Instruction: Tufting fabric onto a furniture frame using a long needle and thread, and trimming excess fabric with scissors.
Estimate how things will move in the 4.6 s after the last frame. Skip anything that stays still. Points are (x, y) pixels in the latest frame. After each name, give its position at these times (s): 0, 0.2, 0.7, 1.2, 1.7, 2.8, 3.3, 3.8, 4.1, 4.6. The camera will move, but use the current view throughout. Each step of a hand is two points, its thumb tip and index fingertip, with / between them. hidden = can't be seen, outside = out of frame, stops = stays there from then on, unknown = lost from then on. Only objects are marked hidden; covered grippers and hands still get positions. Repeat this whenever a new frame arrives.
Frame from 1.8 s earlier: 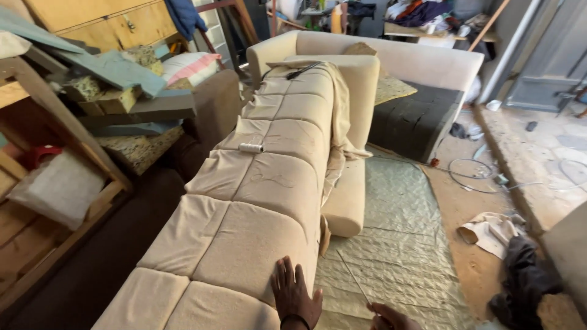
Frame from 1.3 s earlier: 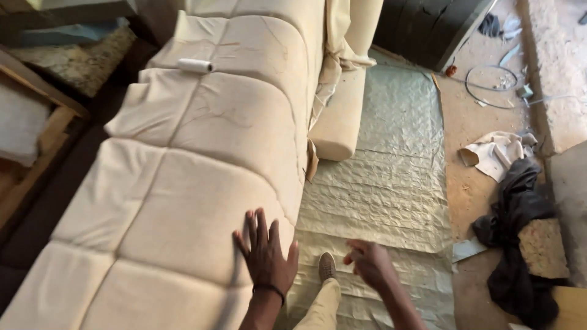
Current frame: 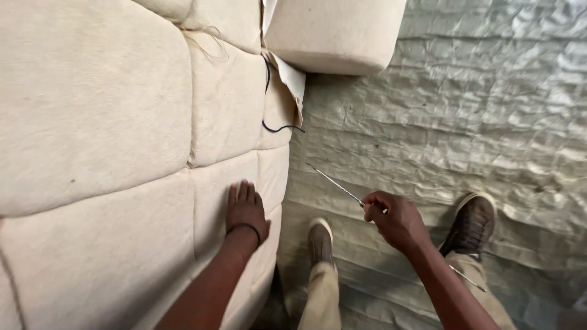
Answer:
long metal tufting needle: (390, 222) (353, 216) (315, 194) (316, 194) (310, 193) (316, 171) (287, 154) (283, 158) hidden hidden
left hand: (271, 220)/(256, 195) (257, 193)/(253, 167) (256, 189)/(253, 161) (253, 150)/(249, 148) (248, 141)/(250, 138) (253, 137)/(255, 134) (260, 135)/(260, 133) (273, 135)/(280, 132) (296, 137)/(288, 134) (152, 53)/(197, 61)
right hand: (370, 210)/(363, 207) (337, 206)/(333, 204) (306, 183)/(301, 182) (300, 177)/(293, 177) (298, 176)/(292, 176) (295, 155)/(294, 162) (296, 155)/(294, 158) (292, 158)/(288, 163) (280, 153)/(287, 145) (268, 82)/(236, 28)

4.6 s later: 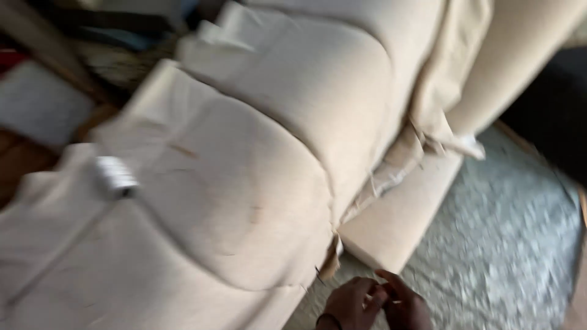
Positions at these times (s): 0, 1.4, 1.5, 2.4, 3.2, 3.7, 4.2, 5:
thin tan thread strand: hidden outside outside outside outside (292, 294) (351, 307) outside
left hand: (383, 294)/(378, 289) outside outside outside outside (276, 250)/(286, 276) (365, 291)/(347, 303) (339, 315)/outside
right hand: (385, 300)/(378, 272) outside unknown

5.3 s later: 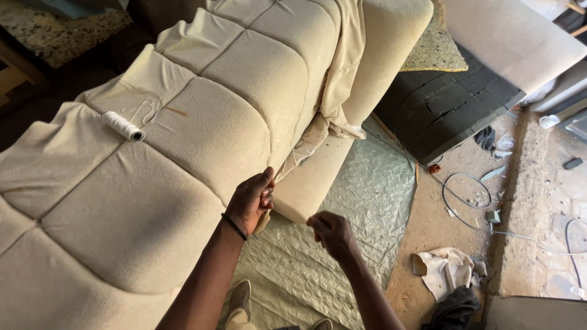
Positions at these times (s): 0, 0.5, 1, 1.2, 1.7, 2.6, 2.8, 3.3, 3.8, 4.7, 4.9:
thin tan thread strand: (286, 209) (301, 205) (293, 209) (297, 218) (317, 210) (324, 212) (326, 201) (329, 208) (318, 204) (310, 201) (307, 193)
left hand: (275, 170)/(275, 189) (306, 197)/(296, 209) (279, 175)/(277, 191) (276, 174)/(276, 187) (295, 174)/(311, 210) (284, 210)/(278, 221) (325, 203)/(316, 216) (285, 192)/(279, 203) (284, 188)/(278, 201) (274, 189)/(272, 197) (306, 192)/(302, 201)
right hand: (308, 222)/(306, 227) (302, 208)/(298, 214) (322, 226)/(317, 229) (322, 237)/(316, 241) (321, 208)/(316, 202) (390, 202)/(387, 205) (334, 195)/(333, 196) (378, 222)/(380, 225) (368, 220)/(364, 226) (350, 215)/(352, 217) (318, 187)/(315, 190)

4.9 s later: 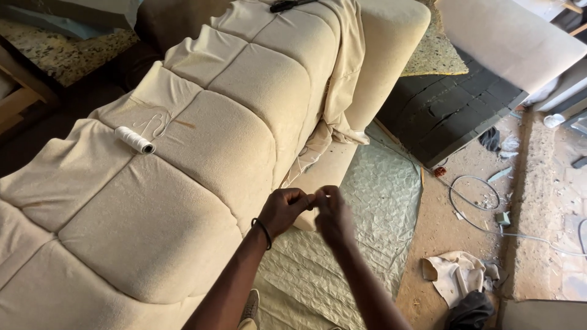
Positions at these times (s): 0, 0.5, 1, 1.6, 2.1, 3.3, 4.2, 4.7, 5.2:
thin tan thread strand: (314, 198) (317, 207) (317, 205) (311, 212) (312, 198) (302, 192) (308, 209) (315, 230) (315, 227)
left hand: (313, 197)/(309, 206) (270, 197)/(269, 203) (273, 204)/(269, 207) (290, 206)/(286, 212) (311, 199)/(308, 208) (301, 185)/(297, 195) (278, 184)/(281, 194) (316, 226)/(315, 235) (294, 205)/(297, 203)
right hand: (325, 192)/(321, 195) (372, 216)/(367, 221) (361, 201)/(360, 203) (331, 204)/(331, 206) (314, 193)/(312, 198) (320, 191)/(317, 194) (336, 230)/(335, 236) (319, 223)/(317, 229) (327, 236)/(326, 241)

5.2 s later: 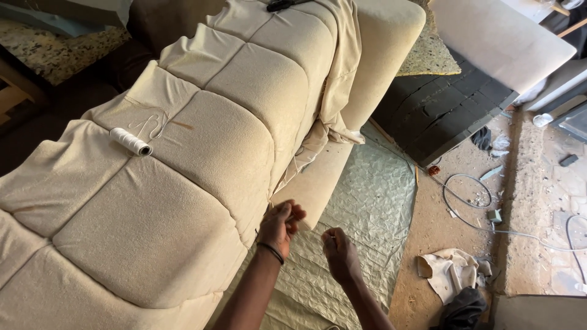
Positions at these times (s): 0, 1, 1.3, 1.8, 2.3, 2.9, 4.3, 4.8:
thin tan thread strand: (314, 227) (305, 225) (313, 244) (313, 230) (313, 227) (316, 229) (330, 205) (334, 202)
left hand: (292, 205)/(296, 203) (271, 200)/(272, 199) (315, 248)/(314, 256) (295, 214)/(298, 214) (294, 204)/(289, 198) (300, 200)/(302, 197) (329, 204)/(330, 199) (334, 200)/(333, 195)
right hand: (325, 236)/(324, 241) (335, 237)/(333, 243) (316, 236)/(314, 244) (323, 238)/(321, 245) (327, 250)/(326, 257) (330, 257)/(330, 263) (335, 201)/(338, 194) (334, 201)/(332, 194)

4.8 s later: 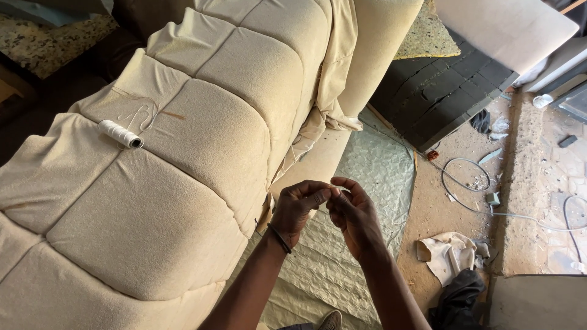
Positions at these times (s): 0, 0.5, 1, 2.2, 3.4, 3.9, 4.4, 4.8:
thin tan thread strand: (334, 191) (338, 187) (331, 192) (318, 197) (320, 185) (320, 200) (298, 221) (285, 236)
left hand: (335, 189)/(333, 184) (336, 187)/(336, 185) (329, 190)/(329, 187) (318, 198)/(316, 195) (317, 174)/(309, 182) (319, 200)/(318, 199) (297, 220)/(295, 223) (284, 237)/(283, 240)
right hand: (334, 190)/(332, 183) (339, 189)/(333, 181) (328, 194)/(326, 198) (316, 198)/(316, 204) (325, 191)/(327, 196) (317, 203)/(318, 208) (298, 222)/(296, 224) (286, 235)/(287, 235)

